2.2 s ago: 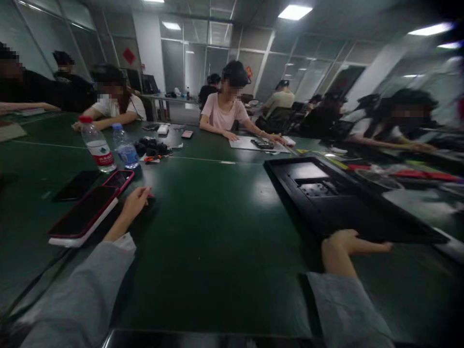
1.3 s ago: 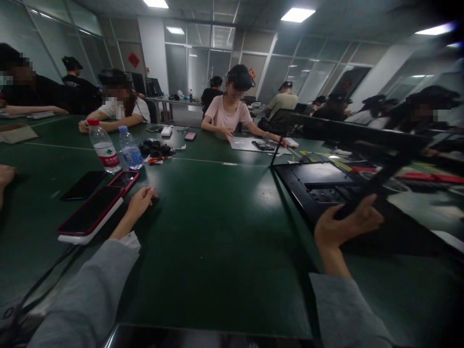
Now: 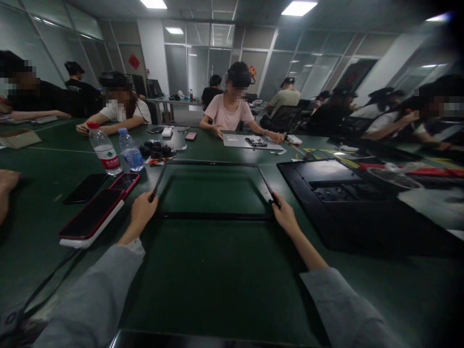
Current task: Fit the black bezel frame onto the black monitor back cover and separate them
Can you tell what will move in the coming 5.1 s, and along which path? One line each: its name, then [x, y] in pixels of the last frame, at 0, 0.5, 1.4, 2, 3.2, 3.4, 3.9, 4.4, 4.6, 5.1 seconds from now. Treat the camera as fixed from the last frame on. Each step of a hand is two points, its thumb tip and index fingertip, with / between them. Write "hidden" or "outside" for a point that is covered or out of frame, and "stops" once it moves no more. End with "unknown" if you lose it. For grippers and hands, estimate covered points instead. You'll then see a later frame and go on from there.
black bezel frame: [215, 189] [212, 189] [212, 187] [213, 186] [217, 174] [226, 167] [224, 164] [217, 169] [218, 172] [212, 175]
black monitor back cover: [348, 202] [348, 202] [348, 202] [348, 202] [331, 199] [297, 193] [225, 181] [211, 178] stops
left hand: [171, 197]/[170, 194] [172, 195]/[171, 194] [184, 197]/[181, 190] [193, 208]/[185, 206] [190, 199]/[184, 199] [189, 197]/[182, 197] [187, 196]/[181, 195] [188, 199]/[181, 197] [190, 200]/[181, 197] [191, 204]/[184, 200]
right hand: [286, 204]/[284, 194] [281, 201]/[279, 191] [281, 202]/[280, 190] [282, 199]/[281, 190] [294, 205]/[288, 199] [265, 202]/[260, 194] [226, 220]/[210, 210] [265, 206]/[253, 203] [288, 191]/[282, 190] [282, 190]/[281, 184]

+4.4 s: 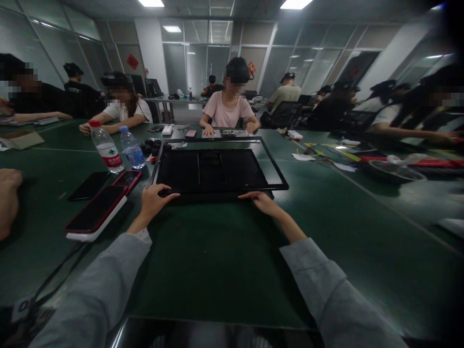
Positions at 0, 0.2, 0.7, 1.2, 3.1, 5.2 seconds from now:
black bezel frame: [218, 164] [218, 167] [213, 170] [214, 173] [210, 183] hidden
black monitor back cover: [212, 173] [212, 173] [212, 173] [212, 173] [210, 184] [337, 189]
left hand: [190, 194]/[183, 192] [191, 195]/[183, 192] [193, 199]/[186, 195] [194, 200]/[187, 199] [168, 188]/[167, 189] [174, 188]/[174, 185]
right hand: [266, 200]/[254, 197] [289, 185]/[282, 184] [283, 184]/[282, 178] [282, 186]/[280, 179] unknown

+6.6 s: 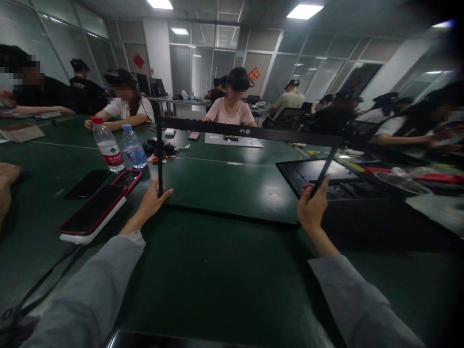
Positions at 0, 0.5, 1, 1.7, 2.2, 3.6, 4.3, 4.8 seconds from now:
black bezel frame: [239, 172] [218, 189] [219, 191] [223, 190] [224, 187] [231, 178] [234, 168] [225, 167]
black monitor back cover: [347, 201] [347, 201] [347, 201] [347, 201] [347, 201] hidden [316, 192] [228, 178]
left hand: [183, 190]/[176, 178] [175, 191]/[173, 189] [176, 194]/[174, 195] [196, 208]/[191, 192] [201, 208]/[194, 204] [198, 201]/[193, 198] [196, 198]/[190, 194] [195, 198]/[188, 193]
right hand: [321, 190]/[341, 175] [286, 203]/[286, 191] [286, 201]/[286, 192] [290, 207]/[288, 194] [292, 204]/[291, 193] unknown

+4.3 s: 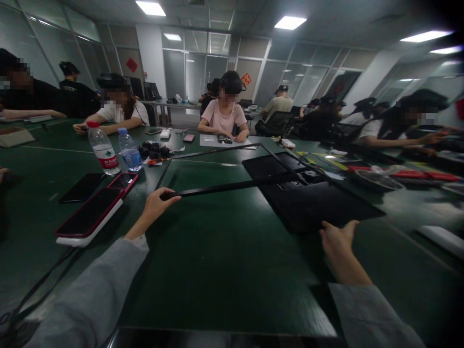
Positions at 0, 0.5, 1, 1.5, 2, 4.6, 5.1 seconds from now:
black bezel frame: [228, 169] [220, 168] [221, 178] [219, 183] [219, 184] hidden hidden
black monitor back cover: [303, 189] [223, 179] [219, 184] [219, 184] [219, 184] [340, 198] [340, 198]
left hand: [192, 198]/[187, 195] [191, 198]/[184, 194] [194, 208]/[188, 203] [194, 213]/[187, 210] [177, 191]/[173, 186] [174, 193]/[174, 192] [177, 193]/[176, 192]
right hand: [328, 219]/[361, 214] [294, 191]/[293, 184] [287, 193]/[290, 182] [285, 196]/[287, 185] [284, 197]/[285, 187] unknown

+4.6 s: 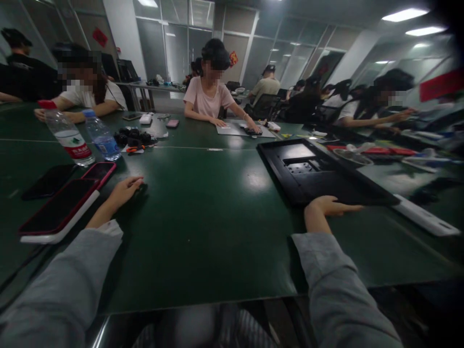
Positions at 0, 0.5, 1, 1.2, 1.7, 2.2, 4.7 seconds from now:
black bezel frame: hidden hidden [270, 142] [218, 157] [198, 171] [199, 175] [208, 143]
left hand: [156, 181]/[158, 180] [159, 180]/[159, 180] [153, 175]/[152, 169] [158, 173]/[144, 161] [151, 178]/[150, 180] [151, 183]/[149, 180] [170, 182]/[161, 182]

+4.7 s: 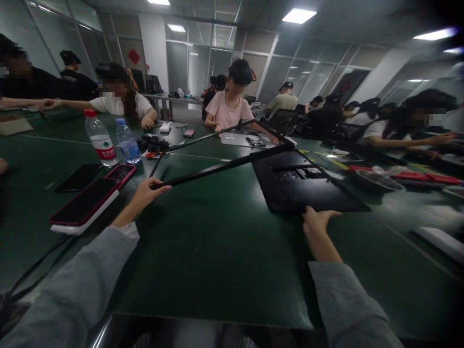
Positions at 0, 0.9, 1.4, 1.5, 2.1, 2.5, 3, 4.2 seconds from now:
black bezel frame: [223, 155] [221, 173] [222, 179] [221, 180] [214, 177] [213, 176] [212, 176] [216, 186]
left hand: [184, 189]/[175, 188] [189, 204]/[180, 198] [193, 201]/[185, 203] [192, 198]/[185, 202] [172, 183]/[170, 178] [171, 182]/[169, 180] [171, 182]/[169, 180] [177, 182]/[174, 183]

